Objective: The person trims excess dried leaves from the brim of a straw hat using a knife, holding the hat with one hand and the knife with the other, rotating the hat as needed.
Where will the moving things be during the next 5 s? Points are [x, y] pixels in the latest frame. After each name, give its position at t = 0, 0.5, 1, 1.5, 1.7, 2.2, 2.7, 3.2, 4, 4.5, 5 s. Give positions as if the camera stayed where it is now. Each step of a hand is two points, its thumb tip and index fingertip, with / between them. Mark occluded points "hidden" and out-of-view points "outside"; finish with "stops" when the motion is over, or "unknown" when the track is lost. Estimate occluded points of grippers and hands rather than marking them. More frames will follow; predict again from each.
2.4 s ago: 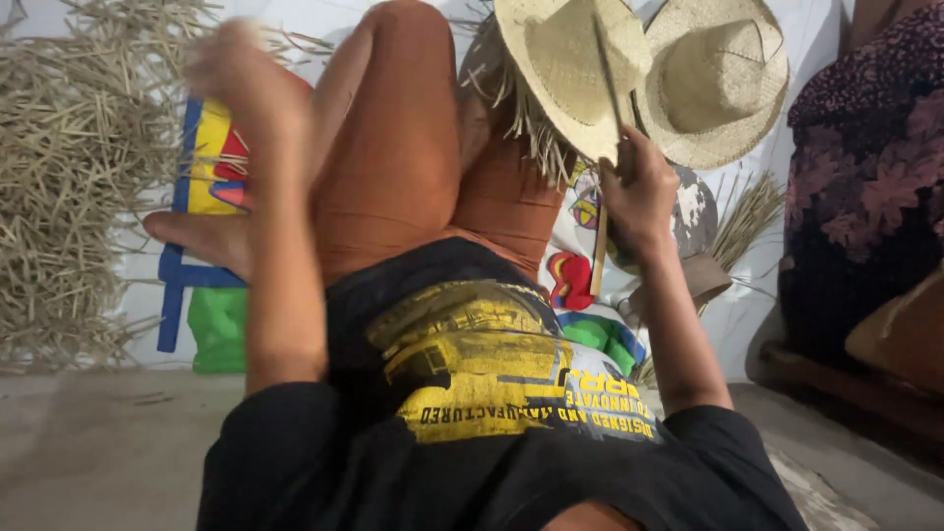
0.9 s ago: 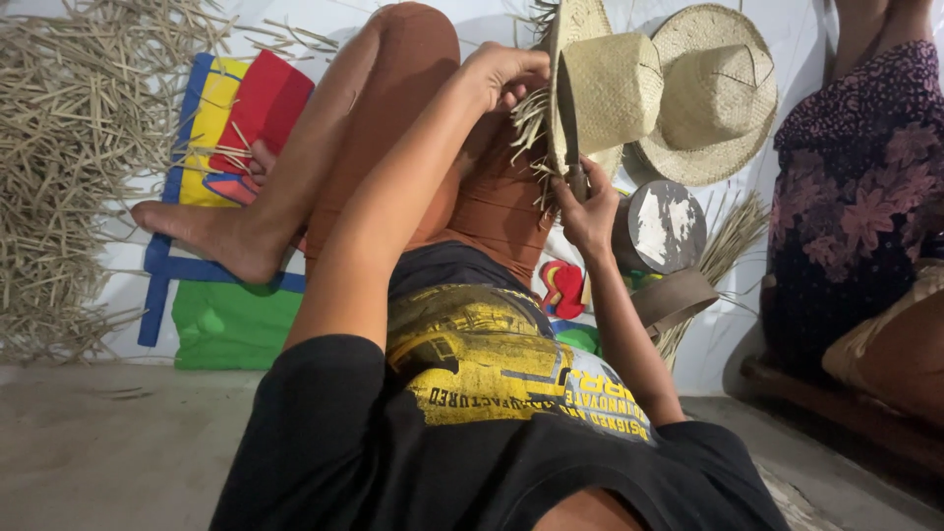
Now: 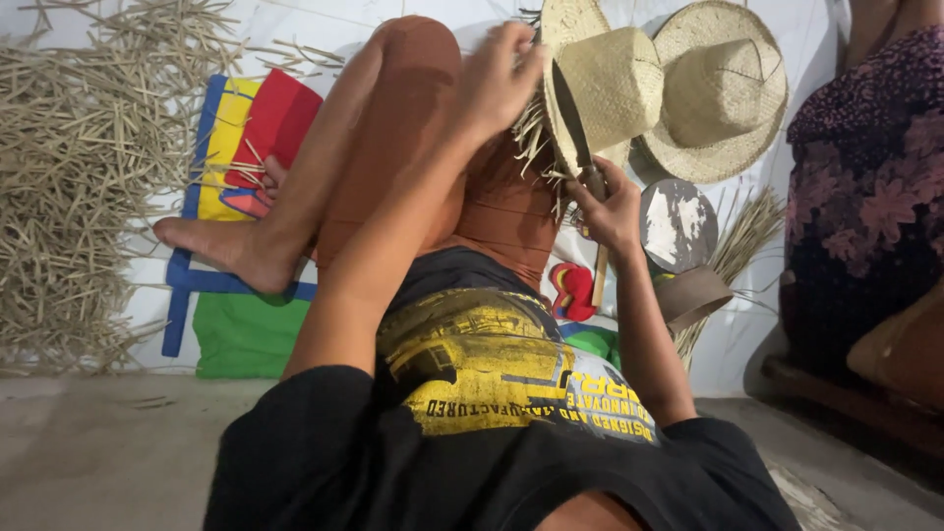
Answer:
straw hat with untrimmed leaf ends: [593, 86] [593, 83] [598, 82] [600, 83] [603, 85] [605, 87] [608, 91] [608, 91] [608, 86] [610, 84] [597, 66]
dark-bladed knife: [580, 145] [586, 144] [594, 137] [586, 144] [576, 147] [577, 149] [577, 152] [591, 139] [616, 131] [610, 124] [600, 95]
left hand: [540, 53]/[530, 45] [549, 94]/[535, 111] [537, 123]/[535, 88] [542, 124]/[536, 109] [550, 118]/[537, 129] [543, 124]/[544, 132] [552, 123]/[553, 131] [454, 67]/[404, 55] [581, 135]/[563, 108] [579, 168]/[555, 129] [588, 104]/[543, 107]
right hand: [572, 188]/[584, 160] [578, 188]/[589, 162] [589, 190]/[607, 143] [584, 192]/[595, 148] [583, 198]/[589, 153] [583, 211]/[592, 161] [579, 210]/[588, 161] [584, 194]/[602, 149] [595, 173]/[619, 137] [591, 172]/[617, 133] [589, 147]/[614, 99]

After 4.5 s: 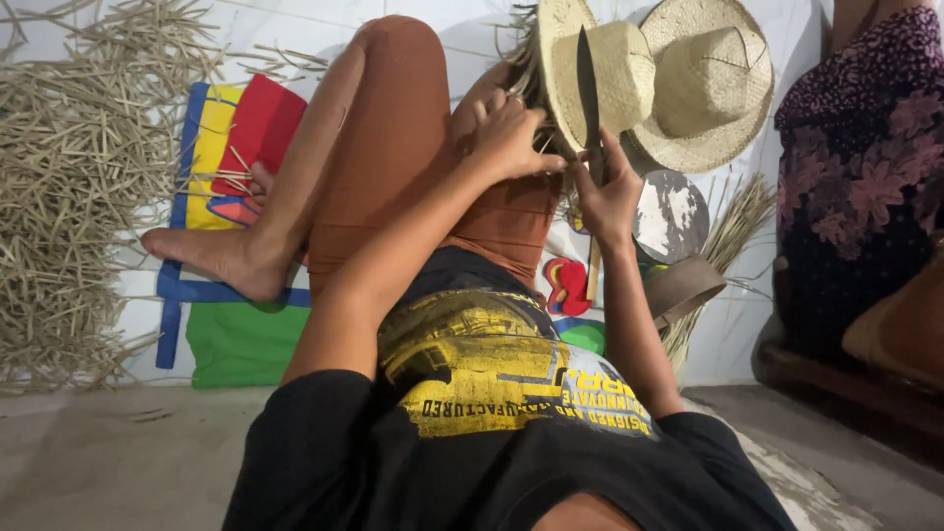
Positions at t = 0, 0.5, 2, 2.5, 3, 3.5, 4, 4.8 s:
straw hat with untrimmed leaf ends: [590, 77] [575, 60] [570, 71] [558, 76] [566, 63] [562, 66] [559, 70] [540, 65]
dark-bladed knife: [592, 118] [579, 89] [553, 131] [621, 125] [584, 112] [578, 115] [550, 127] [580, 96]
left hand: [564, 163]/[538, 124] [568, 98]/[524, 104] [520, 107]/[526, 106] [227, 129]/[208, 111] [529, 97]/[532, 105] [544, 104]/[527, 121] [515, 105]/[512, 113] [440, 101]/[450, 93]
right hand: [575, 168]/[598, 126] [571, 142]/[593, 93] [569, 181]/[560, 135] [615, 168]/[625, 125] [569, 149]/[572, 154] [568, 150]/[571, 153] [573, 174]/[568, 128] [574, 136]/[590, 107]

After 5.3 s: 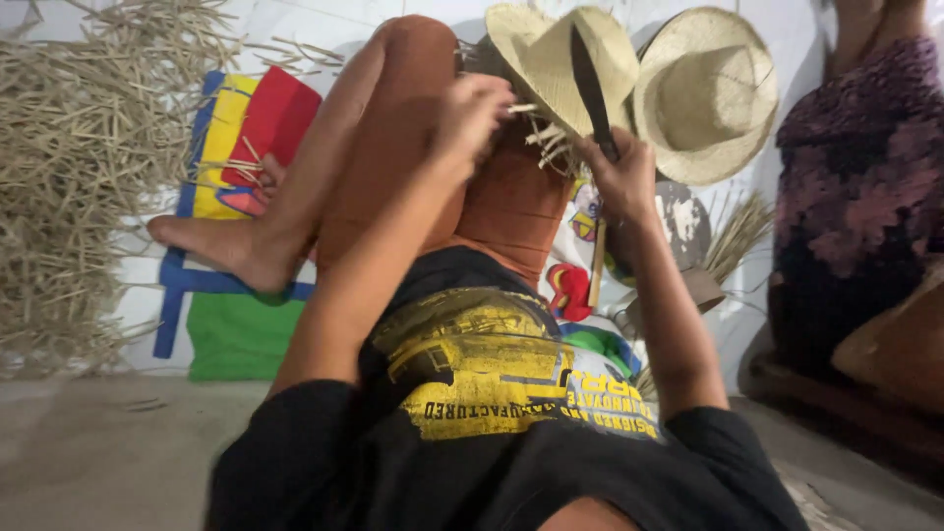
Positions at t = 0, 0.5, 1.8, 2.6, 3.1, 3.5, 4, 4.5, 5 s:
straw hat with untrimmed leaf ends: [569, 71] [581, 64] [577, 65] [581, 65] [582, 69] [584, 65] [581, 68] [589, 65] [569, 71]
dark-bladed knife: [596, 111] [600, 122] [596, 124] [600, 120] [597, 124] [579, 127] [572, 130] [564, 104] [604, 125]
left hand: [499, 93]/[506, 88] [536, 80]/[543, 91] [526, 136]/[527, 132] [545, 117]/[540, 111] [549, 99]/[530, 122] [550, 115]/[530, 125] [537, 115]/[535, 124] [549, 116]/[565, 116] [359, 89]/[346, 68]
right hand: [581, 145]/[587, 155] [582, 156]/[585, 159] [575, 157]/[580, 161] [583, 153]/[587, 158] [583, 157]/[587, 162] [594, 171]/[598, 124] [595, 172]/[587, 129] [583, 151]/[583, 108] [589, 157]/[597, 167]

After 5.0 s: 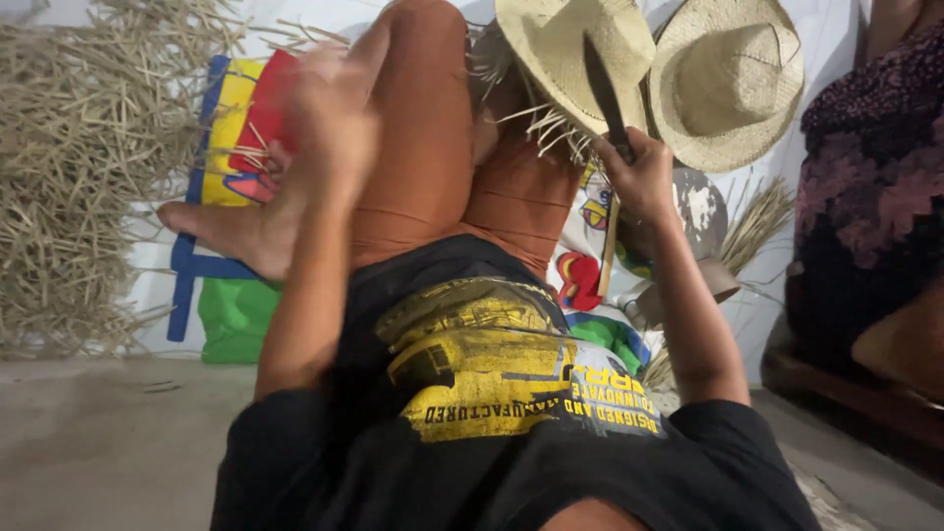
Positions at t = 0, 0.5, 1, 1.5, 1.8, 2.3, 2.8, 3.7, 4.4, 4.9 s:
straw hat with untrimmed leaf ends: [575, 59] [585, 49] [589, 48] [593, 49] [591, 45] [595, 46] [612, 64] [603, 68] stops
dark-bladed knife: [612, 115] [616, 110] [620, 112] [622, 113] [620, 111] [618, 116] [605, 119] [574, 123] [624, 123] [606, 112]
left hand: [357, 82]/[343, 60] [549, 83]/[557, 99] [549, 78]/[556, 88] [547, 96]/[552, 92] [561, 105]/[554, 104] [573, 112]/[555, 115] [569, 114]/[559, 116] [539, 96]/[542, 109] [312, 54]/[262, 48] [549, 69]/[538, 95]
right hand: [596, 149]/[604, 159] [600, 147]/[603, 149] [601, 147]/[605, 150] [601, 148]/[605, 149] [601, 147]/[606, 150] [600, 152]/[606, 157] [594, 156]/[602, 167] [596, 181]/[592, 133] [610, 158]/[619, 143] [585, 148]/[588, 153]

